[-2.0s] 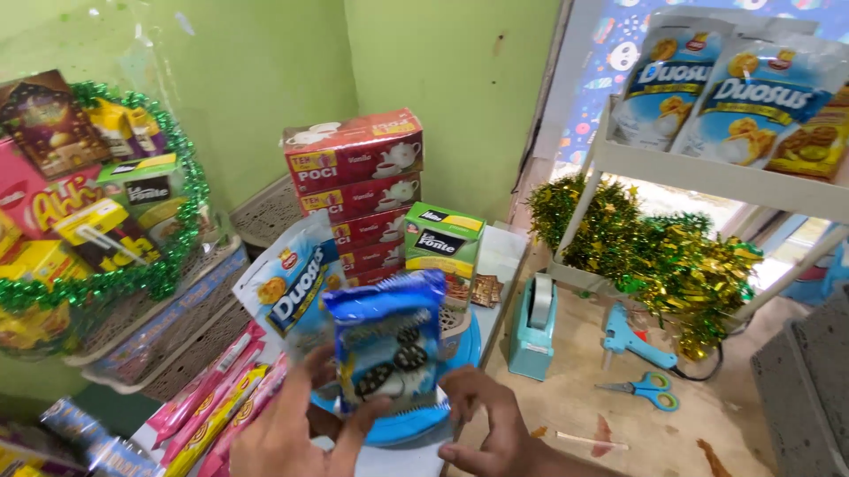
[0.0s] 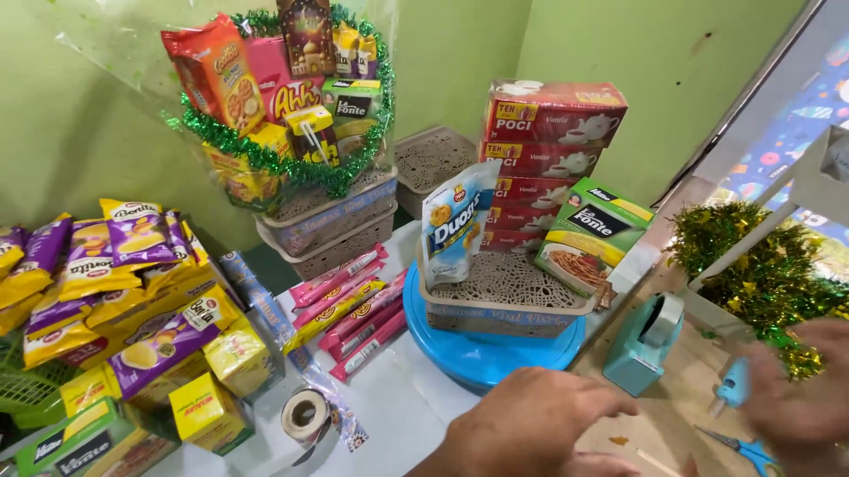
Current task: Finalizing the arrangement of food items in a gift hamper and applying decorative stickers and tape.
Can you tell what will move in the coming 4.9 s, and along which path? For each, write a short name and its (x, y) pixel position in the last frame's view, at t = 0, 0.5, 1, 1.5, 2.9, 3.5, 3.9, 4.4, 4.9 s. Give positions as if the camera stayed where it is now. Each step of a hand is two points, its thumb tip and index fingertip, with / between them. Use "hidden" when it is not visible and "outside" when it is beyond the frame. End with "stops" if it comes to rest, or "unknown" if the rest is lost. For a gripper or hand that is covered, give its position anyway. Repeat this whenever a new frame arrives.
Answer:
bunch of pink and yellow snack stick packets: (337, 305) (358, 292) (351, 277) (366, 294) (371, 285) (345, 269) (349, 268) (370, 271) (615, 391)
left hand: (634, 471)/(635, 413) (338, 327)/(335, 325) (341, 311)/(323, 301) (360, 331)/(346, 321) (378, 330)/(352, 311) (323, 298)/(315, 283) (345, 289)/(320, 275) (361, 318)/(328, 292) (603, 455)/(569, 404)
right hand: (759, 336)/(794, 336) (493, 472)/(489, 427) (506, 454)/(508, 394) (506, 452)/(510, 392) (509, 446)/(511, 390) (509, 449)/(512, 394) (509, 449)/(510, 394) (509, 447)/(512, 396) (586, 399)/(575, 373)

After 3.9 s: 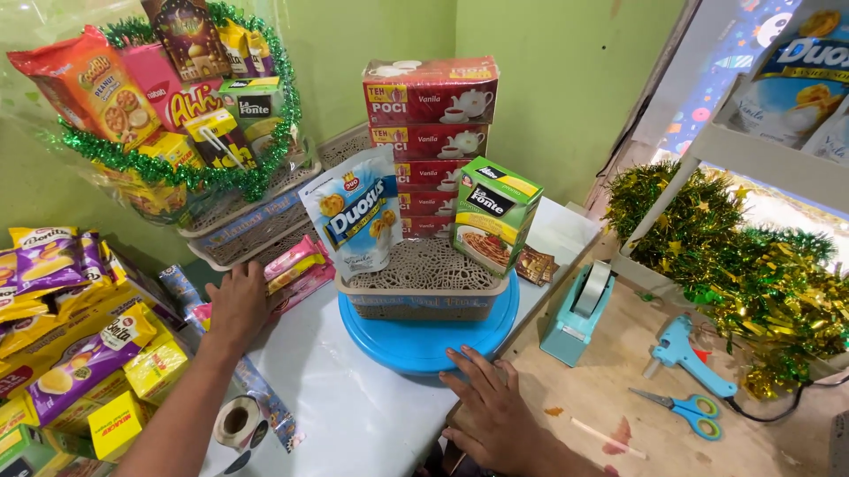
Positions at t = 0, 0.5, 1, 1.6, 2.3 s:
bunch of pink and yellow snack stick packets: (288, 269) (275, 269) (507, 355) (521, 346) (519, 360)
left hand: (285, 291)/(258, 280) (269, 319)/(233, 297) (504, 429)/(483, 381) (507, 399)/(537, 390) (527, 424)/(528, 412)
right hand: (441, 432)/(441, 378) (442, 430)/(443, 379) (487, 376)/(481, 351) (589, 315)/(592, 326) (570, 328)/(573, 333)

